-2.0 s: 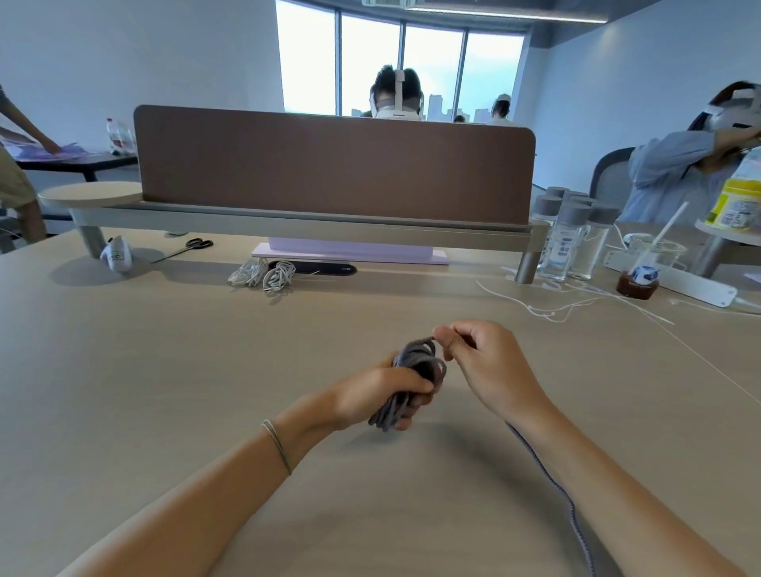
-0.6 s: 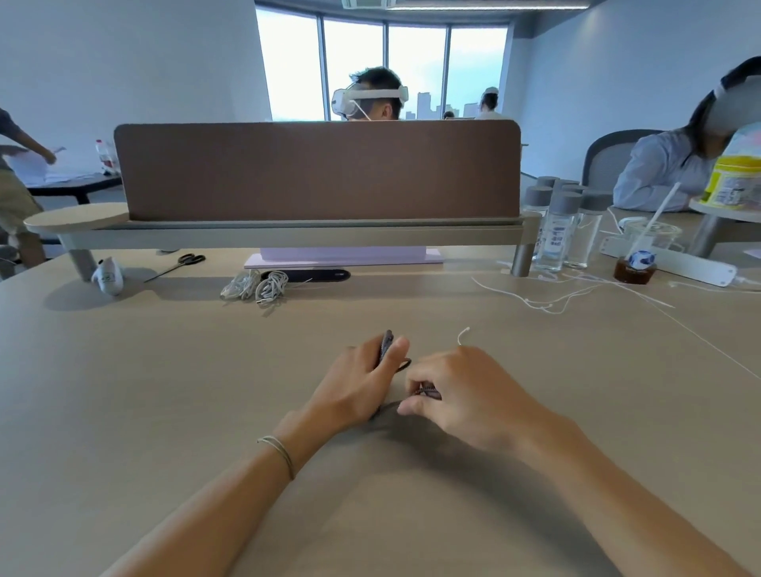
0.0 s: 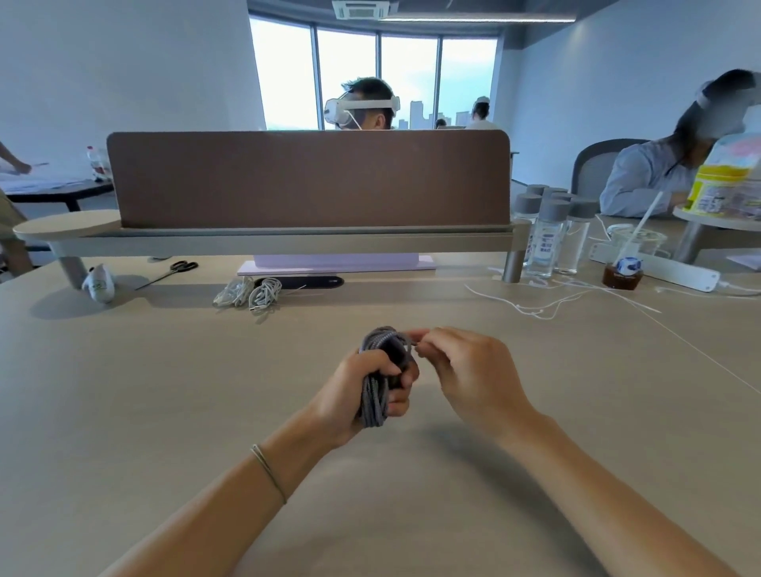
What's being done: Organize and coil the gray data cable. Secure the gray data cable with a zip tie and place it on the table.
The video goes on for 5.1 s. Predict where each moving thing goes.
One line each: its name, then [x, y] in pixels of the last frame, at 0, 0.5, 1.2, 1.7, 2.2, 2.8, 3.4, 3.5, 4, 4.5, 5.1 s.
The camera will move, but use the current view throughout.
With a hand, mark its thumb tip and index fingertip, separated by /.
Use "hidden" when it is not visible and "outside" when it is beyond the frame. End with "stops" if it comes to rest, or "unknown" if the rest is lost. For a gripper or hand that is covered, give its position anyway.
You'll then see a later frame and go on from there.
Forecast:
gray braided data cable: [380, 374] [391, 364] [430, 323] [429, 322] [414, 334] [362, 374] [350, 364] [354, 366] [382, 401] [374, 387] [374, 384]
white zip tie: hidden hidden hidden hidden [497, 276] [459, 293] [402, 318] [403, 318] [384, 355] [382, 360] [379, 366]
left hand: [401, 372]/[429, 352] [408, 339]/[417, 345] [448, 309]/[451, 312] [448, 298]/[444, 310] [436, 311]/[434, 325] [392, 347]/[386, 359] [371, 325]/[371, 338] [374, 329]/[380, 340] [410, 418]/[429, 382] [412, 390]/[422, 353] [423, 380]/[417, 366]
right hand: [422, 340]/[417, 352] [417, 398]/[382, 391] [540, 278]/[535, 279] [539, 292]/[533, 292] [519, 285]/[513, 287] [397, 365]/[383, 317] [425, 334]/[422, 344] [428, 331]/[429, 353] [414, 359]/[413, 381] [409, 368]/[402, 360] [394, 370]/[397, 387]

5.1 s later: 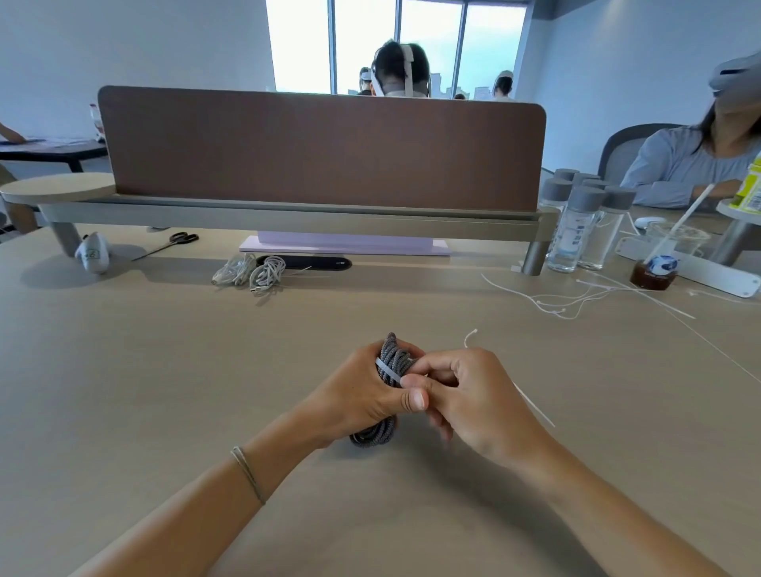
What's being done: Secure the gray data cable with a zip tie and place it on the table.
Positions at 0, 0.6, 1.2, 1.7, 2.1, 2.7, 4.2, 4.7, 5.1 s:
gray braided data cable: [383, 390] [387, 399] [398, 389] [391, 397] [389, 407] [379, 385] [376, 389] [380, 389] [376, 384]
white zip tie: [389, 370] [396, 367] [404, 365] [409, 381] [423, 396] [415, 363] [411, 369] [414, 368] [409, 357]
left hand: [440, 394]/[431, 371] [435, 379]/[428, 391] [435, 395]/[436, 391] [428, 374]/[426, 387] [425, 396]/[423, 408] [410, 360]/[399, 387] [402, 364]/[393, 383] [411, 368]/[403, 400] [401, 357]/[394, 373]
right hand: [406, 376]/[408, 395] [417, 370]/[421, 392] [428, 365]/[432, 384] [421, 376]/[426, 396] [431, 389]/[429, 407] [426, 357]/[428, 382] [424, 364]/[428, 388] [423, 362]/[428, 390] [424, 356]/[414, 377]

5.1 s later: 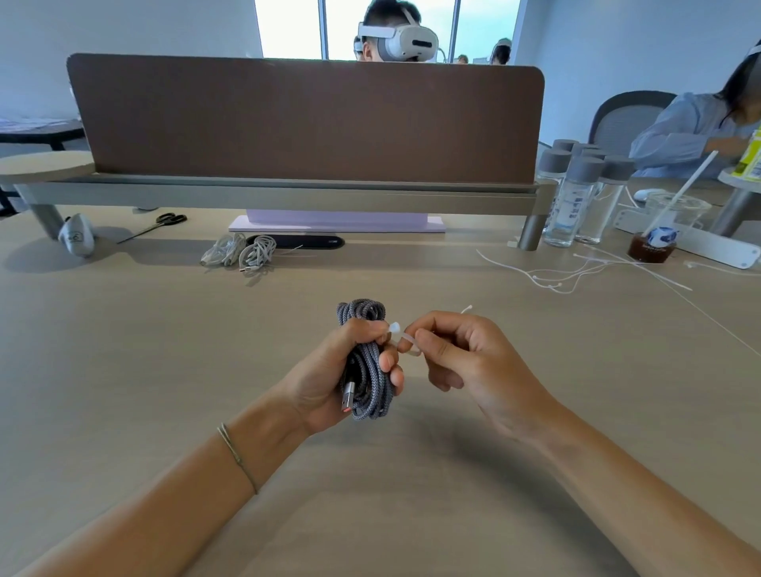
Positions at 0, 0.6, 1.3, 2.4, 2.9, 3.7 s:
gray braided data cable: [365, 360] [360, 356] [369, 365] [365, 356] [369, 361] [338, 339]
white zip tie: [400, 333] [398, 341] [402, 342] [406, 350] [406, 355] [384, 328]
left hand: [390, 333]/[384, 349] [390, 333]/[376, 342] [395, 338]/[393, 364] [393, 341]/[393, 357] [397, 344]/[396, 338] [356, 322]/[359, 320]
right hand: [415, 332]/[405, 353] [414, 339]/[418, 360] [409, 345]/[414, 362] [415, 342]/[424, 361] [417, 352]/[432, 377] [416, 317]/[429, 335]

